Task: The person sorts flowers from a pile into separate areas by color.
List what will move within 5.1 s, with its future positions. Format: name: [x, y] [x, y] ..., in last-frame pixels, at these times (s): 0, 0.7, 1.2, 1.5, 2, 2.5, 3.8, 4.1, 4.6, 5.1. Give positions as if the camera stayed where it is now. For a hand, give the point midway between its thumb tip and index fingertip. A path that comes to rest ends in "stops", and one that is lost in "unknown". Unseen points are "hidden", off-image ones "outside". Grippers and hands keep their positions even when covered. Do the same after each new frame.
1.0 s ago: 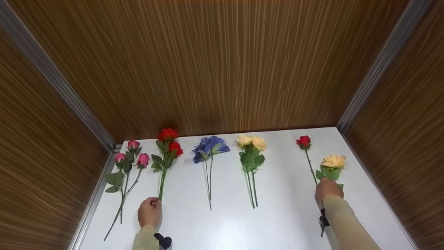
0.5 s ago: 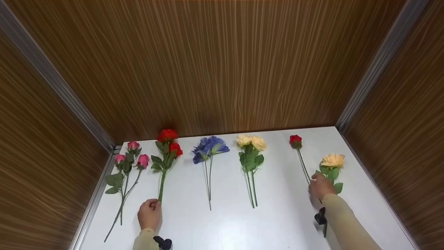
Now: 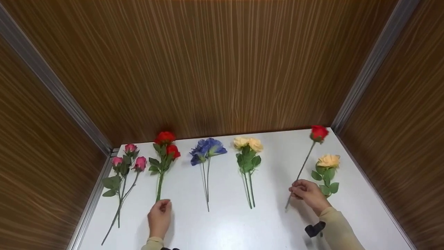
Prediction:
single red rose with bare stem: [305, 164] [279, 174] [277, 178] [279, 178] [275, 181] [214, 165] [159, 179] stops
left hand: [175, 200] [237, 207] [240, 210] [239, 212] [241, 212] [200, 197] [160, 206] [161, 207] [162, 208] [168, 205]
right hand: [295, 185] [257, 196] [253, 199] [254, 198] [252, 201] [294, 196] [328, 197] [328, 199] [328, 204] [329, 205]

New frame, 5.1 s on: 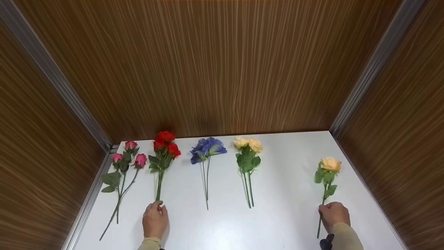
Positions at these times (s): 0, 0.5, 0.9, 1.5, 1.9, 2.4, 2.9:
single yellow rose with leaves: [326, 190] [321, 186] [287, 163] [250, 152] [247, 161] stops
left hand: [168, 202] [203, 193] [250, 199] [256, 196] stops
right hand: [326, 207] [315, 196] [280, 177] [256, 169] [254, 179] [251, 183] [251, 183]

